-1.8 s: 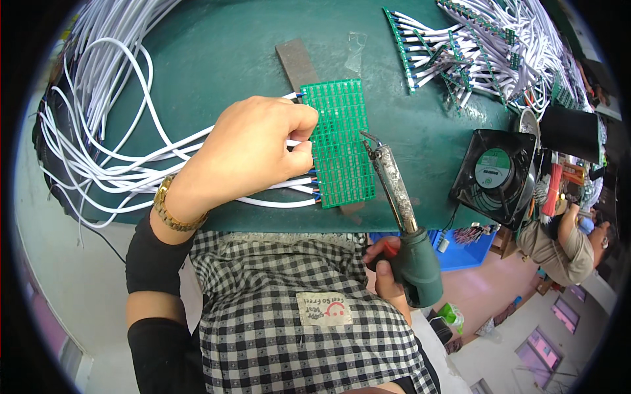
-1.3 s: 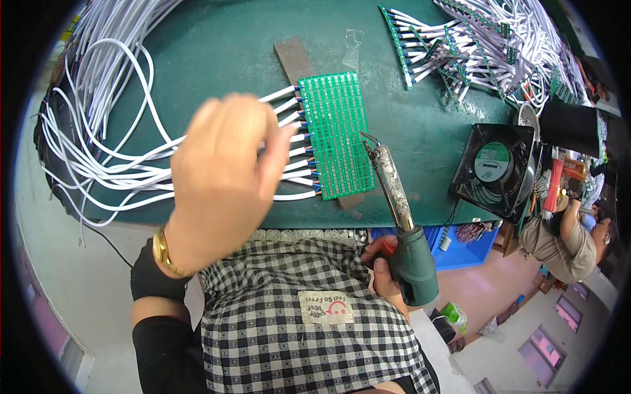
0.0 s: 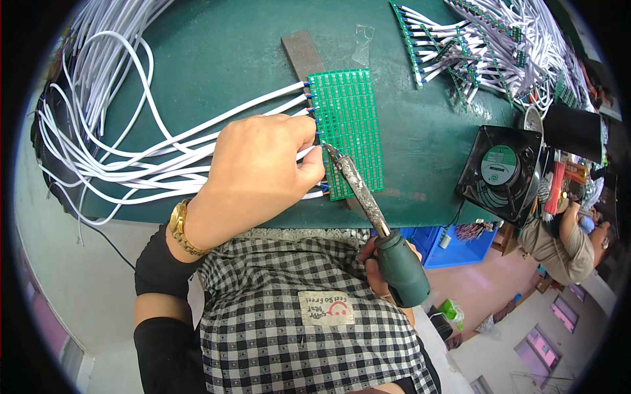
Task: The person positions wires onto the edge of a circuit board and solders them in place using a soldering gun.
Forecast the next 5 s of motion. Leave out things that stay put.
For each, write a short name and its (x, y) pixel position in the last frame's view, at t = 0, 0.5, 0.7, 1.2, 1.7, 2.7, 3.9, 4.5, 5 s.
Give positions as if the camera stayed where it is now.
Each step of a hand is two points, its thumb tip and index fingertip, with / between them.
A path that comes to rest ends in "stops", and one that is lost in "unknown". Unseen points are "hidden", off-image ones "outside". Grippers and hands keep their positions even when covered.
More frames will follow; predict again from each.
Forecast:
green soldering gun: (385, 236) (385, 235) (408, 242) (396, 238) (407, 243) (388, 244) (405, 246) (411, 250) (403, 249)
left hand: (310, 152)/(293, 151) (308, 152)/(291, 153) (310, 151)/(293, 152) (306, 151)/(293, 151) (297, 168)/(304, 152) (303, 160)/(299, 160) (307, 160)/(299, 158) (306, 179)/(311, 170) (308, 173)/(309, 167)
right hand: (363, 254)/(369, 251) (366, 260)/(368, 245) (370, 268)/(382, 243) (365, 269)/(374, 243) (373, 268)/(375, 257) (361, 275)/(372, 255) (371, 274)/(381, 255) (376, 273)/(380, 257) (370, 281)/(381, 253)

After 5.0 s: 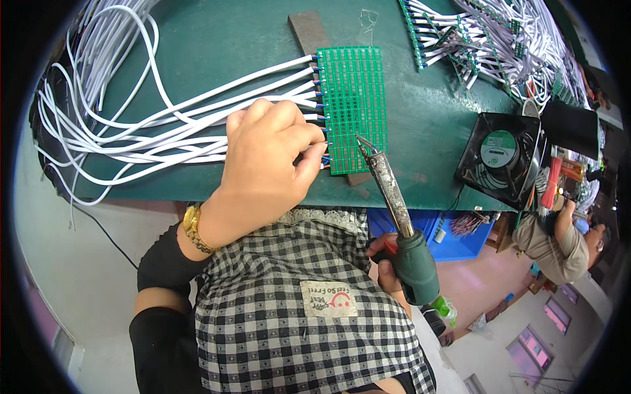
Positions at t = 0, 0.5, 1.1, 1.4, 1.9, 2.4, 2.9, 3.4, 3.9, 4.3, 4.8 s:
green soldering gun: (405, 234) (391, 233) (394, 226) (411, 234) (397, 230) (411, 237) (394, 231) (389, 235) (416, 234) stops
right hand: (372, 266)/(383, 239) (367, 261)/(376, 247) (371, 257)/(373, 238) (372, 259)/(374, 245) (366, 262)/(375, 239) (376, 260)/(382, 245) (366, 257)/(377, 242) (380, 246)/(382, 248) (372, 259)/(389, 234) (377, 258)/(394, 232) (372, 259)/(388, 233)

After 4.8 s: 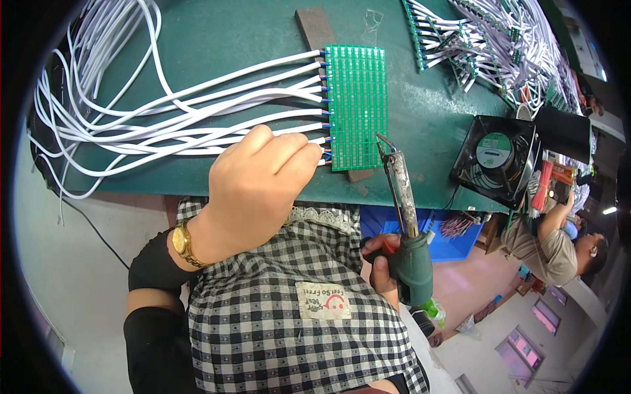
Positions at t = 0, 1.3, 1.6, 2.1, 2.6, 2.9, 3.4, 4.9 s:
green soldering gun: (410, 234) (403, 233) (404, 231) (404, 231) (394, 229) (387, 226) (380, 229) (410, 228)
green circuit board panel: (357, 107) (370, 82) (372, 89) (370, 88) (369, 93) stops
bunch of white wires: (191, 123) (188, 101) (192, 101) (195, 98) stops
left hand: (304, 161)/(310, 153) (304, 138)/(323, 105) (312, 130)/(320, 122) (330, 127)/(322, 123) (332, 133)/(320, 127) (330, 135)/(316, 128) (330, 134)/(315, 127) (321, 154)/(320, 142)
right hand: (368, 262)/(384, 235) (372, 254)/(373, 241) (371, 252)/(371, 242) (369, 250)/(372, 240) (360, 254)/(370, 236) (358, 251)/(367, 238) (355, 245)/(364, 236) (378, 251)/(379, 236)

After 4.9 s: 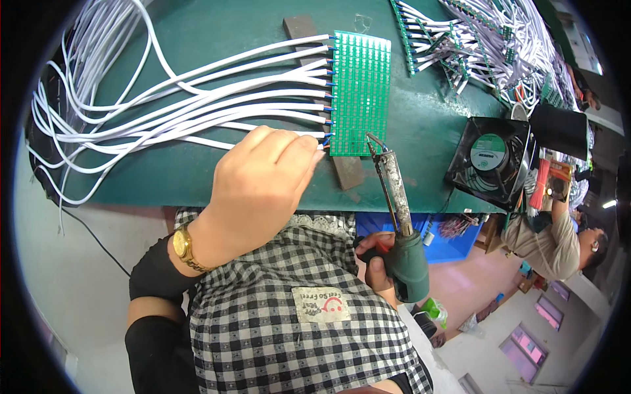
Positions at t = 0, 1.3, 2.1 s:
green soldering gun: (405, 232) (400, 227) (379, 237)
bunch of white wires: (185, 110) (195, 109) (231, 87)
left hand: (312, 162)/(310, 151) (296, 169)/(324, 148) (298, 156)/(331, 150)
right hand: (373, 256)/(374, 240) (364, 251)/(370, 235) (352, 260)/(360, 246)

